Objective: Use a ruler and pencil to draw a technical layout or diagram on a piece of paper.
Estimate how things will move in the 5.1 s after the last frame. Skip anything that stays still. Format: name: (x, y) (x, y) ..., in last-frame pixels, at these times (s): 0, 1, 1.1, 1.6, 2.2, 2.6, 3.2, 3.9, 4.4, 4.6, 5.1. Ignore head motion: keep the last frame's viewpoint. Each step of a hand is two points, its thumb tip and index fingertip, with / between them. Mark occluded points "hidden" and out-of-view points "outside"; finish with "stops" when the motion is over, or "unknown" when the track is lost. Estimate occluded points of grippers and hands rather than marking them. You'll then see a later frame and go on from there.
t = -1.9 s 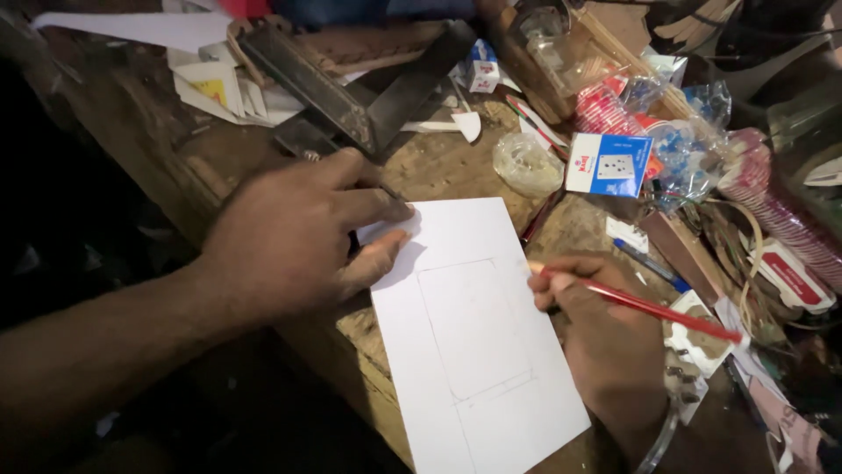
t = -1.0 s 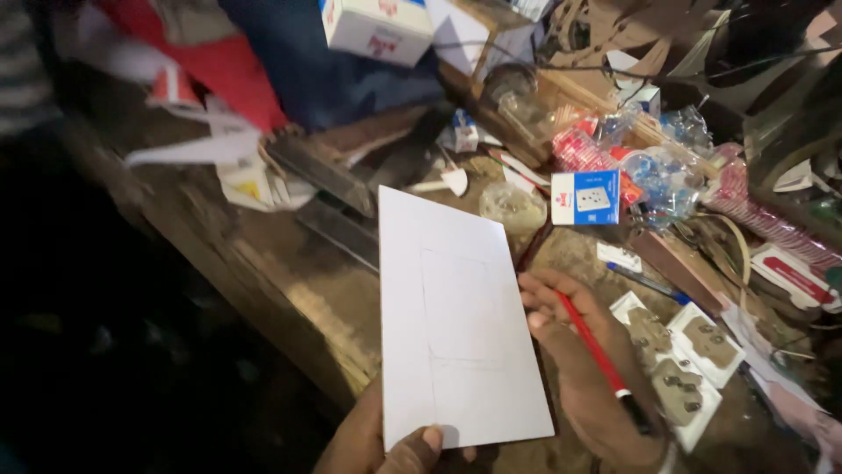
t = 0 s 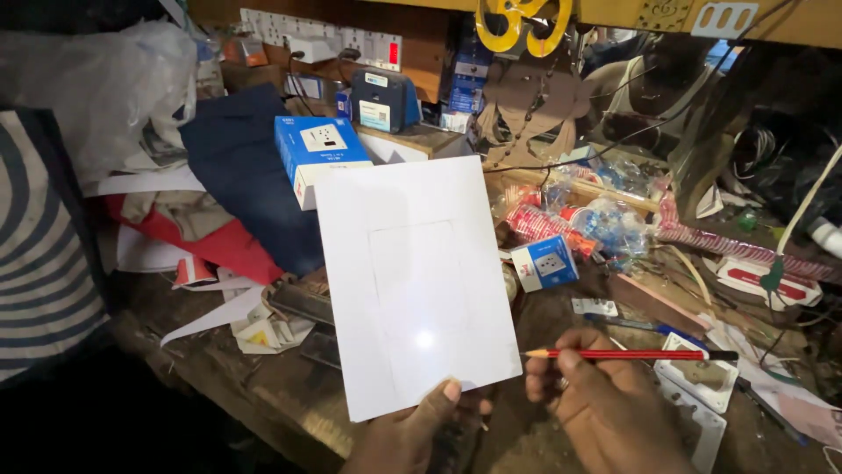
white sheet with pencilled rectangle: (418, 283) (426, 281) (429, 282) (429, 284) (438, 288) (451, 291) (463, 291) (471, 324) outside outside outside
red pencil with black end: (631, 354) (628, 349) (630, 349) (628, 335) (631, 328) (647, 280) (656, 296) (759, 254) (657, 452) (598, 469) (591, 470)
left hand: (453, 379)/(458, 352) (461, 385)/(468, 373) (463, 385)/(468, 369) (464, 392)/(468, 370) (463, 393)/(458, 355) (467, 397)/(459, 360) (468, 406)/(455, 353) (417, 424)/(395, 341) (297, 461)/outside outside outside
right hand: (575, 352)/(557, 343) (563, 354)/(558, 346) (563, 355)/(558, 347) (563, 348)/(557, 340) (566, 340)/(562, 331) (574, 286)/(568, 282) (580, 292)/(574, 290) (685, 245)/(679, 246) outside/(589, 472) outside outside

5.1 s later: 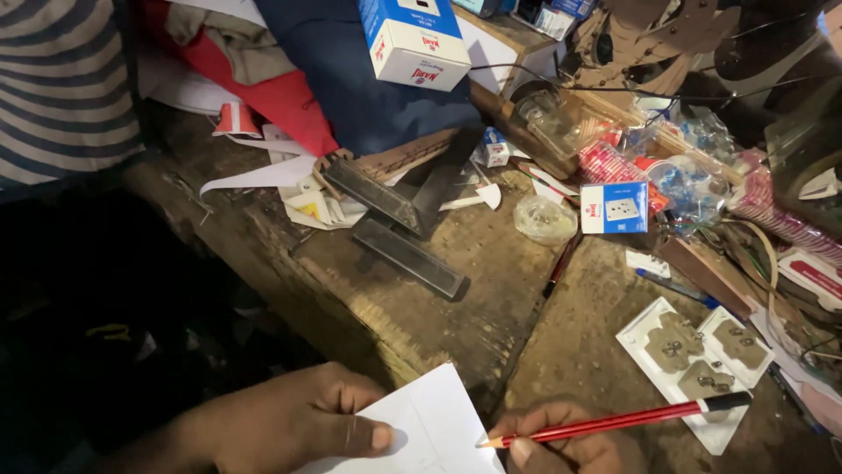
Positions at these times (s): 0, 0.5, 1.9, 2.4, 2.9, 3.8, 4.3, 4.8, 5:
white sheet with pencilled rectangle: (414, 441) (431, 440) (394, 428) (378, 428) (474, 299) (489, 290) stops
red pencil with black end: (618, 421) (618, 411) hidden hidden (765, 461) (707, 366) (661, 358) (665, 358) (677, 358)
left hand: (388, 435)/(401, 458) (395, 454)/outside (362, 446)/outside (335, 395)/(360, 416) (400, 319)/(421, 312) (368, 349)/(332, 328) outside unknown

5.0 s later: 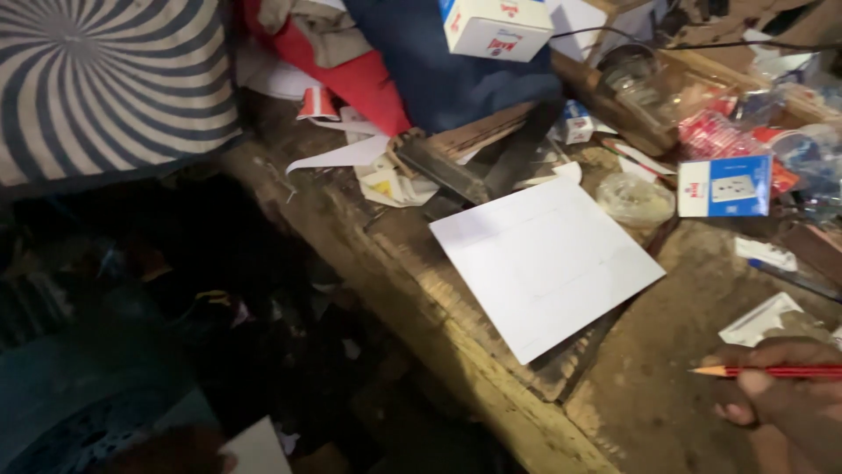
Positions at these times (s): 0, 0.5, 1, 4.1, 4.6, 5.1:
white sheet with blue markings: (259, 450) (443, 384) (485, 460) hidden (529, 382) (531, 305)
red pencil with black end: (783, 371) (838, 430) outside hidden hidden outside
left hand: (191, 401)/(190, 411) (367, 382)/(376, 348) (430, 464)/(445, 412) outside/(404, 459) (426, 350)/(452, 366) (504, 421)/(497, 363)
right hand: (751, 372)/(761, 368) (742, 437)/(749, 428) outside unknown

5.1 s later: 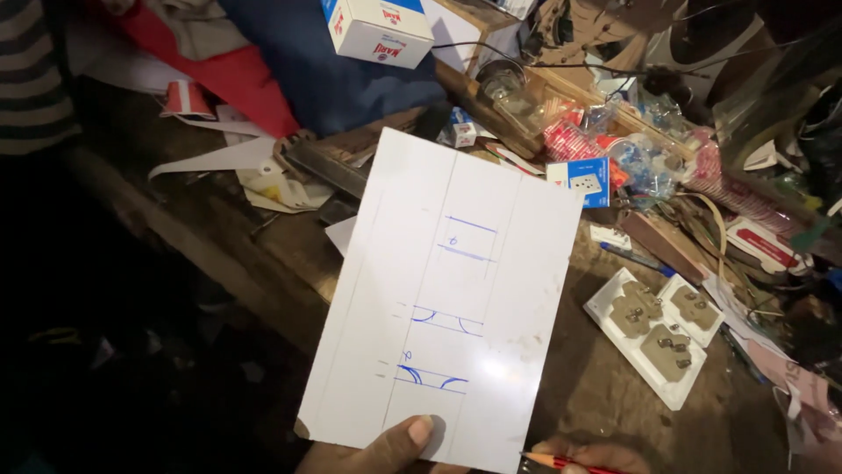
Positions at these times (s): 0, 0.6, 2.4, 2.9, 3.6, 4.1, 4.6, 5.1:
white sheet with blue markings: (442, 298) (442, 285) hidden hidden (404, 314) (411, 320) (442, 261) (460, 228)
red pencil with black end: (566, 463) (609, 460) (722, 433) (803, 409) (709, 458) (711, 421) (665, 299) (672, 323)
left hand: (426, 413)/(414, 357) (436, 409)/(432, 381) unknown
right hand: (571, 473)/(567, 468) (566, 443)/(572, 447) (630, 418)/(624, 407) (712, 387)/(707, 374) (684, 443)/(669, 425) (645, 391)/(621, 392) (587, 293)/(548, 291) (611, 290)/(570, 277)

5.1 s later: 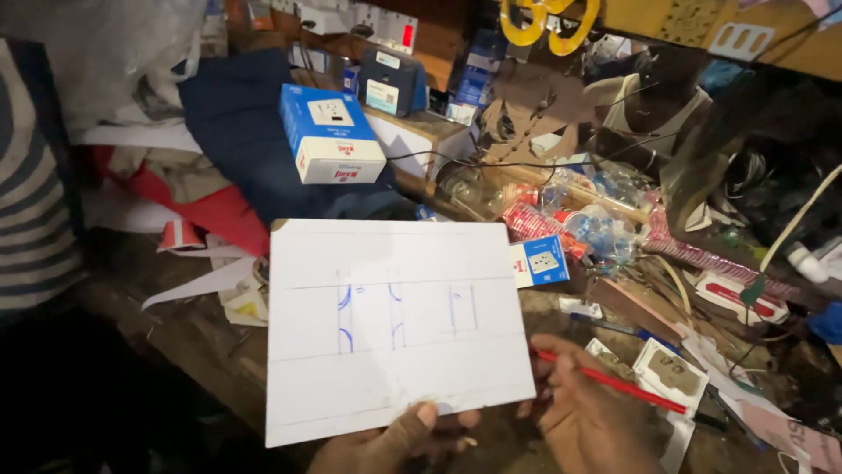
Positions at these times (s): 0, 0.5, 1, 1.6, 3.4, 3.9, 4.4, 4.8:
white sheet with blue markings: (397, 323) (400, 321) (399, 326) (406, 325) hidden hidden hidden (432, 430)
red pencil with black end: (625, 386) (628, 389) (634, 404) (625, 405) (690, 376) (686, 377) (701, 371) (665, 397)
left hand: (430, 397)/(436, 357) (430, 396)/(442, 362) (425, 407)/(451, 396) (435, 409)/(445, 375) unknown
right hand: (560, 359)/(525, 349) (582, 390)/(568, 379) (587, 407)/(568, 394) (577, 413)/(560, 399) (631, 371)/(622, 357) (622, 369)/(613, 356) (660, 369)/(645, 357) (623, 411)/(605, 395)

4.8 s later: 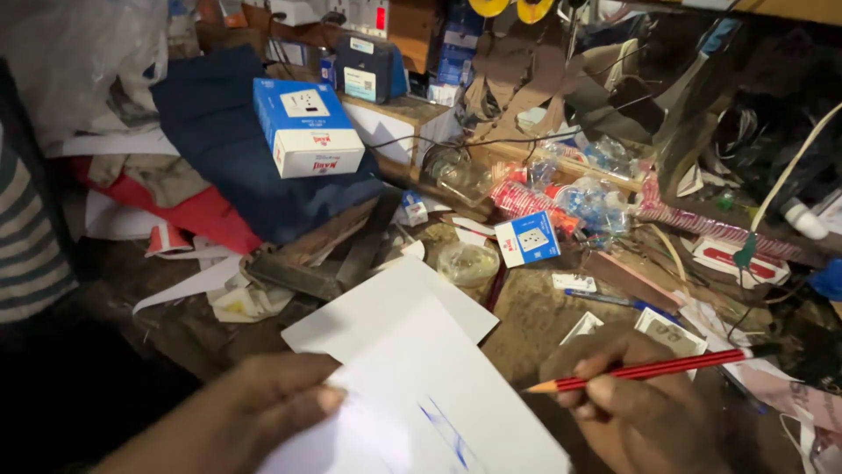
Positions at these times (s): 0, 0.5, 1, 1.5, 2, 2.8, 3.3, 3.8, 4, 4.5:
white sheet with blue markings: (421, 415) (466, 461) (464, 464) (446, 462) (336, 439) (332, 443) (344, 421) (483, 368) (502, 348) (505, 349)
red pencil with black end: (651, 369) (593, 387) (600, 398) (601, 399) (610, 417) (597, 428) (616, 393) (701, 311) (700, 310) (711, 314)
left hand: (312, 380)/(320, 377) (398, 468)/outside (395, 470)/outside (384, 465)/outside (309, 359)/(304, 395) (305, 358)/(314, 390) (321, 355)/(326, 386) (444, 312)/(447, 312) (471, 307)/(454, 281) (323, 414)/(298, 400)
right hand: (609, 385)/(593, 370) (537, 419)/(528, 406) (529, 422)/(525, 415) (530, 424)/(525, 414) (545, 455)/(538, 443) (524, 466)/(526, 462) (566, 437)/(558, 421) (660, 317)/(653, 314) (660, 313)/(654, 311) (669, 319)/(668, 317)

